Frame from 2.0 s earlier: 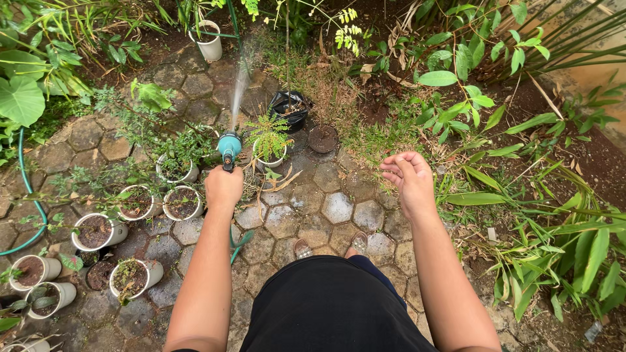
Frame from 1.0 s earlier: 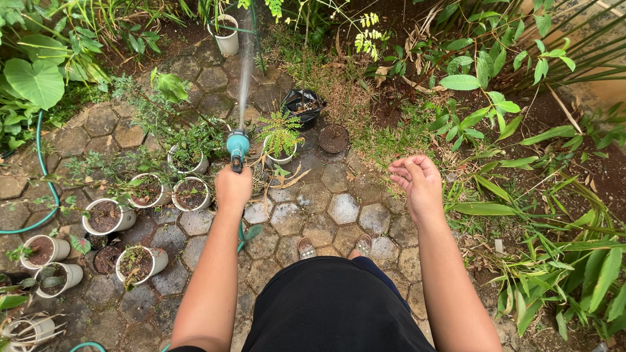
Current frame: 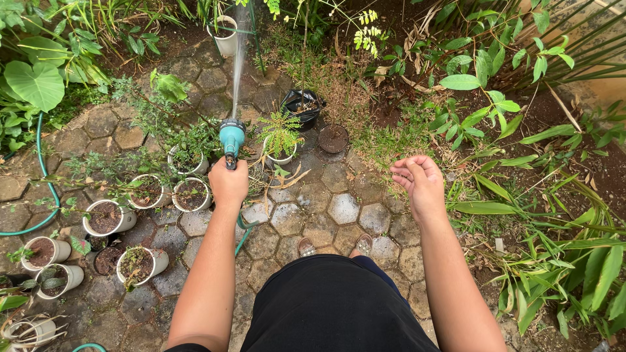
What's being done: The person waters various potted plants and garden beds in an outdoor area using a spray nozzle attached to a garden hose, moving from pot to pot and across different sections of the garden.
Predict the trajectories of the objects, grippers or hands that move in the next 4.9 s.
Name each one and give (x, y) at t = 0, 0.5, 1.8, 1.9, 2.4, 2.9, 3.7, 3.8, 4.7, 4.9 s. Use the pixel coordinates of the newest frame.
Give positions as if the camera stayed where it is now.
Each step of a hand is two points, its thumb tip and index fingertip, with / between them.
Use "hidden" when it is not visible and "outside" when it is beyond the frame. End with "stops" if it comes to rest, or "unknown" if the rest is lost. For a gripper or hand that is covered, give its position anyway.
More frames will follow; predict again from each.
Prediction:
teal spray nozzle: (232, 139) (236, 146) (303, 174) (315, 182) (366, 207) (359, 264) (352, 278) (356, 285) (412, 285) (424, 251)
green garden hose: (243, 238) (241, 238) (84, 182) (94, 181) (293, 260) (294, 317) (281, 323) (284, 322) (299, 324) (326, 316)
left hand: (239, 162)/(237, 172) (243, 162)/(241, 174) (300, 192)/(294, 195) (310, 199)/(302, 201) (363, 225)/(353, 222) (364, 279)/(344, 281) (350, 289)/(336, 290) (354, 293)/(338, 291) (406, 291)/(395, 289) (423, 269)/(407, 267)
right hand: (411, 160)/(408, 162) (410, 160)/(408, 161) (407, 193)/(405, 193) (411, 196)/(409, 197) (457, 226)/(455, 226) (499, 258)/(497, 260) (501, 249)/(499, 251) (501, 249)/(499, 250) (524, 260)/(522, 261) (526, 260)/(525, 261)

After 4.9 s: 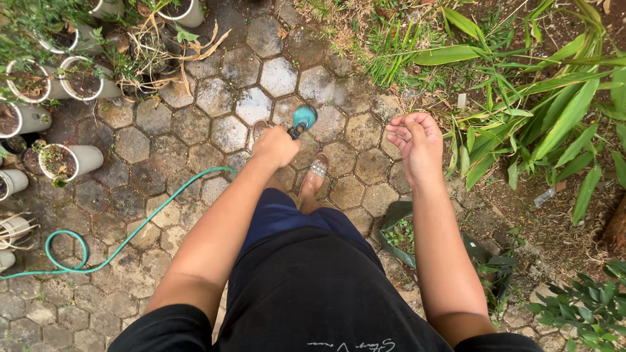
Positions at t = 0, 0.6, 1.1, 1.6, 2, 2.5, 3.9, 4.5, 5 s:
teal spray nozzle: (303, 119) (304, 112) (328, 99) (323, 88) (325, 92) (334, 103) (291, 91) (289, 96) (274, 81)
green garden hose: (161, 206) (162, 216) (165, 221) (178, 219) (175, 221) (175, 227) (134, 261) (132, 237) (112, 216)
left hand: (297, 141)/(285, 141) (301, 136)/(287, 131) (321, 125)/(311, 125) (317, 119)/(309, 119) (316, 122)/(305, 124) (321, 131)/(316, 127) (286, 120)/(278, 116) (281, 121)/(269, 121) (267, 104)/(258, 107)
right hand: (410, 118)/(408, 119) (400, 113)/(397, 114) (398, 115)/(395, 117) (375, 120)/(372, 121) (371, 120)/(367, 122) (376, 117)/(372, 119) (387, 115)/(384, 117) (387, 106)/(386, 109) (377, 86)/(375, 89)

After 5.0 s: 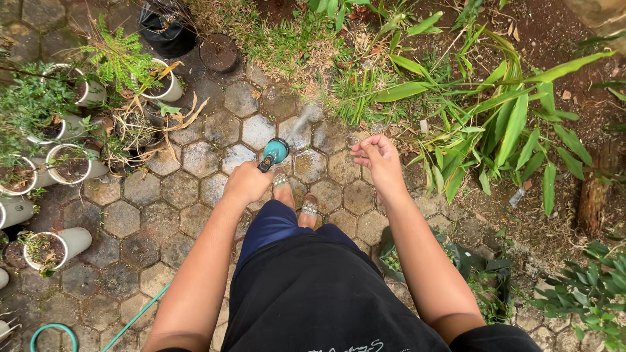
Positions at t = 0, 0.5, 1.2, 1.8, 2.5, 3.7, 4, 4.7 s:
teal spray nozzle: (274, 153) (230, 107) (194, 98) (165, 73) (164, 71) (194, 78) (181, 77) (197, 90)
green garden hose: (145, 309) (113, 310) (118, 320) (157, 252) (197, 180) (133, 305) (134, 306) (140, 303)
left hand: (271, 173)/(263, 176) (232, 130)/(225, 133) (205, 122)/(205, 132) (183, 100)/(183, 114) (183, 98)/(186, 111) (207, 106)/(207, 113) (197, 103)/(198, 113) (208, 114)/(207, 120)
right hand: (365, 142)/(363, 145) (349, 121)/(348, 121) (331, 91)/(330, 93) (345, 81)/(345, 82) (346, 81)/(344, 84) (350, 87)/(349, 90) stops

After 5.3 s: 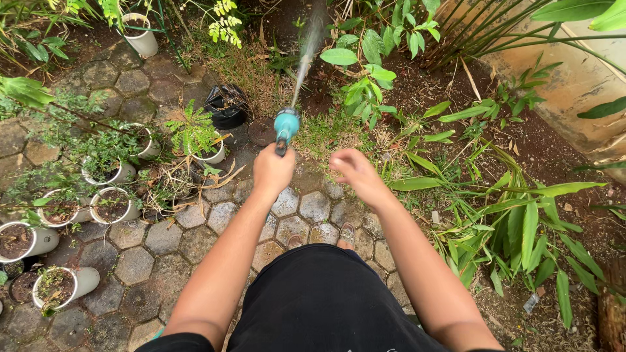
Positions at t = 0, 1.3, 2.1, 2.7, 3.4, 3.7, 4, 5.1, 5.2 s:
teal spray nozzle: (286, 128) (335, 99) (346, 100) (339, 102) (327, 108) (327, 80) (354, 35) (362, 13) (370, 12)
green garden hose: (158, 333) (299, 191) (305, 221) (306, 223) (306, 232) (299, 217) (298, 205) (332, 199) (338, 196)
left hand: (289, 150)/(285, 157) (327, 137)/(316, 108) (317, 163)/(311, 153) (335, 160)/(330, 153) (329, 164)/(327, 163) (322, 159)/(323, 145) (318, 186)/(308, 170) (332, 211)/(320, 223) (340, 209)/(324, 222)
right hand: (336, 160)/(334, 157) (341, 101)/(332, 108) (337, 111)/(341, 119) (329, 115)/(338, 119) (318, 122)/(330, 126) (317, 95)/(326, 99) (344, 48)/(347, 50) (354, 22)/(358, 26) (363, 23)/(367, 26)

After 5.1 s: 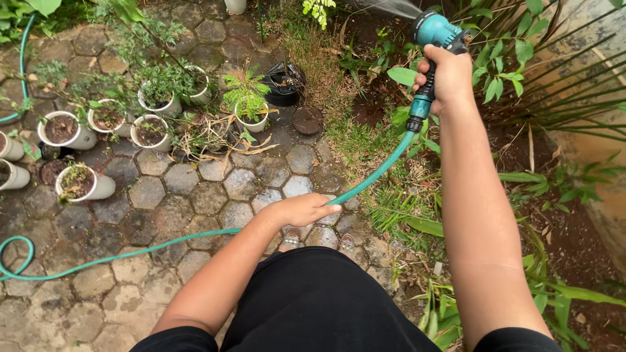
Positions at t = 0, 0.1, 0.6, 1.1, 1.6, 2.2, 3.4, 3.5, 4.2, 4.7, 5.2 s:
teal spray nozzle: (437, 41) (444, 43) (473, 58) (468, 68) (463, 72) (465, 74) (455, 94) (433, 104) (371, 202) (352, 249) (346, 270)
green garden hose: (342, 198) (349, 198) (365, 205) (367, 210) (368, 213) (367, 213) (369, 198) (372, 197) (298, 248) (298, 280) (309, 304)
left hand: (339, 208)/(323, 217) (346, 210)/(327, 218) (369, 216)/(348, 225) (373, 222)/(350, 230) (376, 224)/(355, 229) (372, 223)/(349, 230) (386, 210)/(363, 189) (386, 208)/(367, 184) (321, 187)/(319, 185) (345, 209)/(342, 207) (354, 222)/(354, 206)
right hand: (427, 46)/(429, 51) (434, 51)/(437, 54) (463, 64)/(463, 67) (457, 77)/(457, 82) (451, 81)/(451, 83) (453, 84)/(453, 87) (443, 99)/(443, 104) (421, 115)/(422, 119) (361, 213)/(369, 216) (341, 259)/(347, 262) (336, 284)/(343, 285)

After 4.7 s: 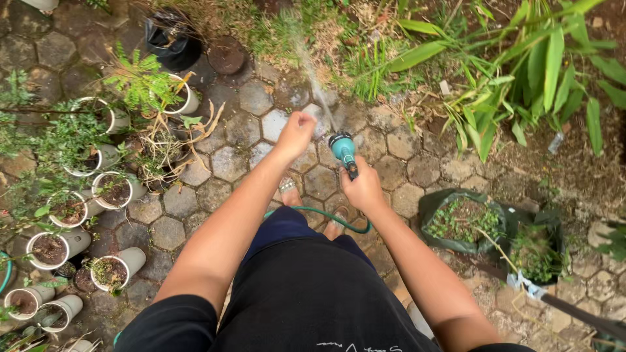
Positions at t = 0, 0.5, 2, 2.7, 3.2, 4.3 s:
teal spray nozzle: (344, 153) (354, 173) (363, 186) (427, 169) (451, 165) (394, 179)
green garden hose: (323, 213) (346, 222) (356, 234) (355, 228) (378, 223) hidden
left hand: (314, 120)/(311, 120) (334, 121)/(323, 106) (340, 127)/(335, 116) (342, 121)/(340, 110) (421, 194)/(418, 166) (385, 212)/(389, 194)
right hand: (342, 169)/(349, 165) (354, 191)/(361, 186) (361, 203)/(367, 196) (411, 183)/(415, 187) (433, 177)/(437, 180) (370, 192)/(390, 186)

